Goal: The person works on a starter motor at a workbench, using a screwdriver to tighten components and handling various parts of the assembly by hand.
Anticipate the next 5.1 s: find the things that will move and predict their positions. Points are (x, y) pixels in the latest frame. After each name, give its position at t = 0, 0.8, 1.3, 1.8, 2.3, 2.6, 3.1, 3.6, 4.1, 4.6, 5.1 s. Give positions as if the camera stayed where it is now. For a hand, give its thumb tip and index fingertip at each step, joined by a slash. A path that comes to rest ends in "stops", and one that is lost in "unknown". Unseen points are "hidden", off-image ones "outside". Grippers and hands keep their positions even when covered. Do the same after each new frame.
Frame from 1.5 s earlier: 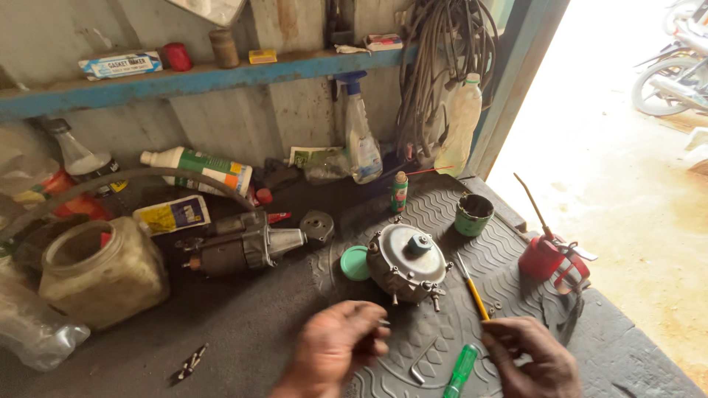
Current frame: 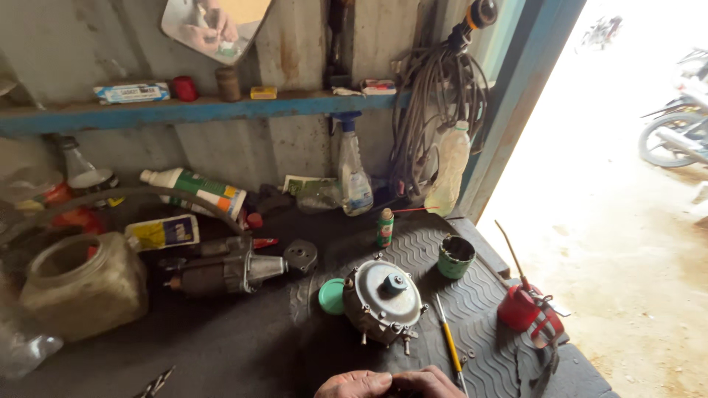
left hand: (382, 375)/(392, 388) (369, 368)/(336, 285) (365, 342)/(341, 283) (364, 343)/(341, 282) (363, 344)/(342, 283) (364, 343)/(341, 285) (362, 345)/(341, 281) (364, 345)/(342, 284) (362, 348)/(340, 285) (356, 358)/(341, 288) (372, 359)/(337, 281)
right hand: (401, 394)/(402, 382) (423, 274)/(422, 271) (413, 271)/(414, 269) (414, 274)/(415, 271) (414, 274)/(415, 269) (411, 273)/(413, 270) (409, 271)/(410, 271) (410, 272)/(423, 275) (410, 272)/(421, 275) (408, 277)/(416, 276) (411, 282)/(424, 285)

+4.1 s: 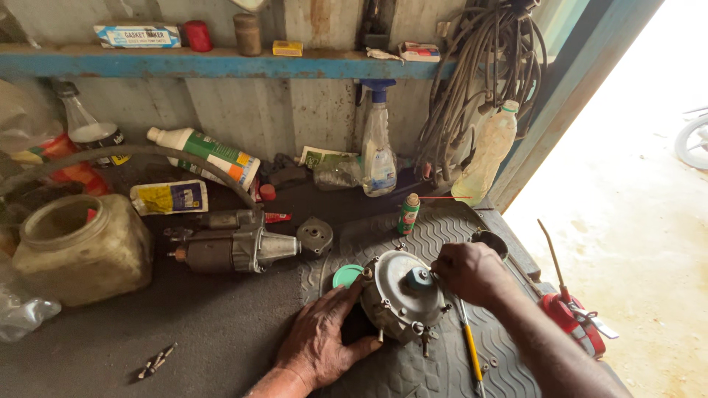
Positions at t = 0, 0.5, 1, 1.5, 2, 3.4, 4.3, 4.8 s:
round metal housing with blue cap: (404, 293) (399, 304) (395, 302) (402, 301) stops
left hand: (380, 346)/(360, 274) (372, 357)/(361, 277) (391, 362)/(357, 269) (370, 308)/(362, 272) stops
right hand: (435, 266)/(447, 269) (434, 272)/(443, 272) (438, 279)/(452, 283) (446, 294)/(444, 292) (472, 350)/(473, 343) (476, 312)/(470, 303) (457, 303)/(455, 293) (452, 299)/(454, 293)

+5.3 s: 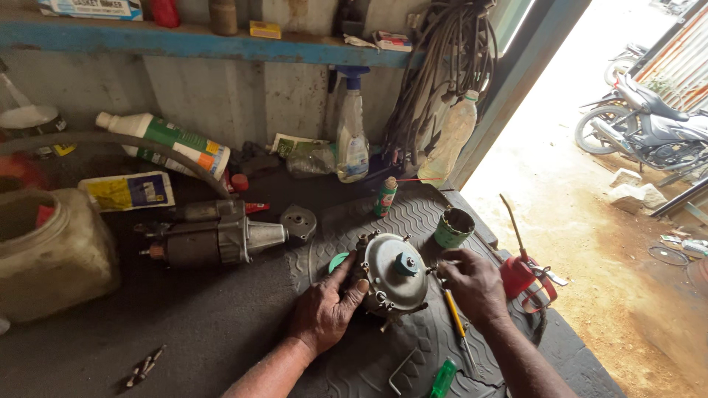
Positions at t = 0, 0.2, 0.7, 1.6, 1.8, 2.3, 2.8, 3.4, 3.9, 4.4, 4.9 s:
right hand: (440, 262)/(438, 257) (434, 264)/(441, 268) (431, 267)/(438, 267) (436, 253)/(440, 265) (426, 265)/(437, 266) (424, 263)/(436, 267) (425, 259)/(439, 273) (424, 260)/(436, 264) (426, 260)/(434, 269) (427, 261)/(436, 262) (424, 261)/(435, 268)

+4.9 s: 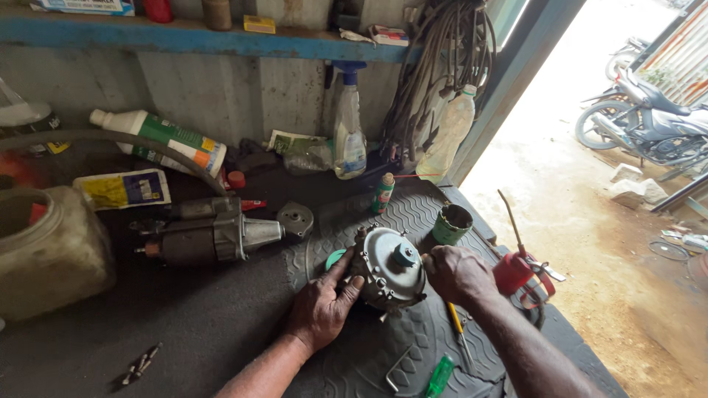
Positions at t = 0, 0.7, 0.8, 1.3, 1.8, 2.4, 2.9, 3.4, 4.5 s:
round metal housing with blue cap: (389, 268) (402, 273) (400, 285) (400, 285) (400, 285) (400, 285) (398, 281) (387, 259) (380, 263)
dirty grey rag: hidden outside outside (409, 315) (311, 334) (245, 261) (242, 291) stops
L-shaped Allen key: (394, 368) (394, 368) (394, 368) (394, 368) (394, 368) (394, 368) (394, 368) (450, 249) (403, 229)
left hand: (360, 277)/(352, 246) (360, 278)/(335, 245) (349, 278)/(328, 253) (402, 320)/(403, 294) (286, 289)/(340, 290) (280, 284)/(239, 243) (392, 273)/(358, 221) (373, 235)/(382, 226) (374, 231)/(386, 228)
right hand: (424, 258)/(435, 265) (558, 359)/(532, 349) (532, 373)/(516, 362) (462, 326)/(437, 295) (498, 288)/(403, 255) (417, 340)/(411, 318) (413, 364)/(415, 351) (457, 271)/(452, 262) (424, 241)/(423, 236)

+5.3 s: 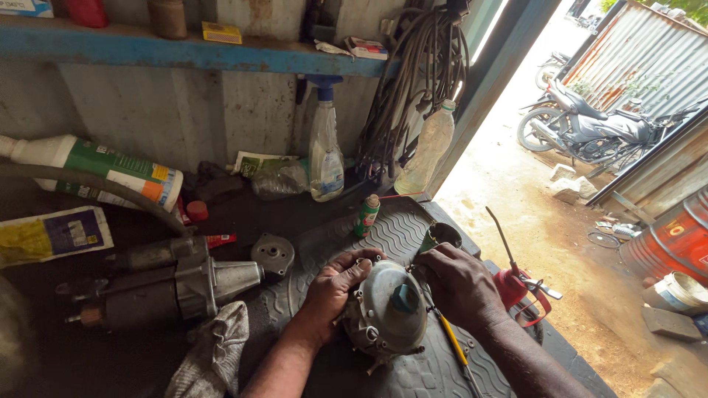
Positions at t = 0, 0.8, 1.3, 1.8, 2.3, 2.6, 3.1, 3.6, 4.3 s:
right hand: (421, 271)/(418, 264) (429, 282)/(428, 263) (422, 308)/(411, 283) (421, 304)/(405, 285) (426, 295)/(417, 283) (421, 291)/(416, 277) (414, 252)/(405, 240) (433, 248)/(431, 235) (430, 269)/(434, 265)

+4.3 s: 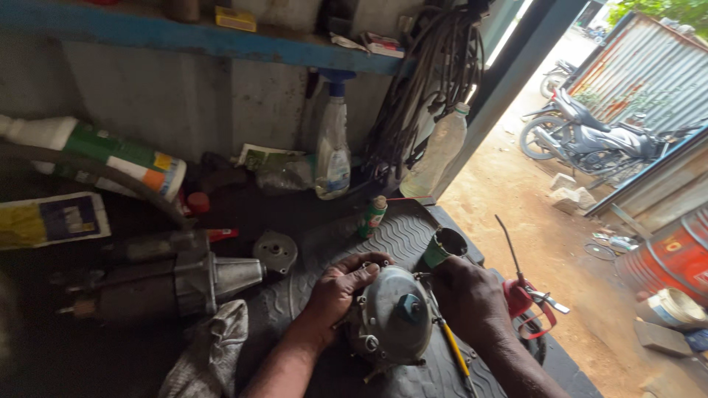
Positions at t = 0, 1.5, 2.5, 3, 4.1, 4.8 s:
L-shaped Allen key: (424, 275) (434, 271) (434, 271) hidden (435, 274) (441, 276)
right hand: (435, 276)/(439, 272) (449, 269)/(448, 264) (446, 251)/(434, 240) (449, 267)/(446, 260) (443, 250)/(448, 260) (448, 289)/(450, 259)

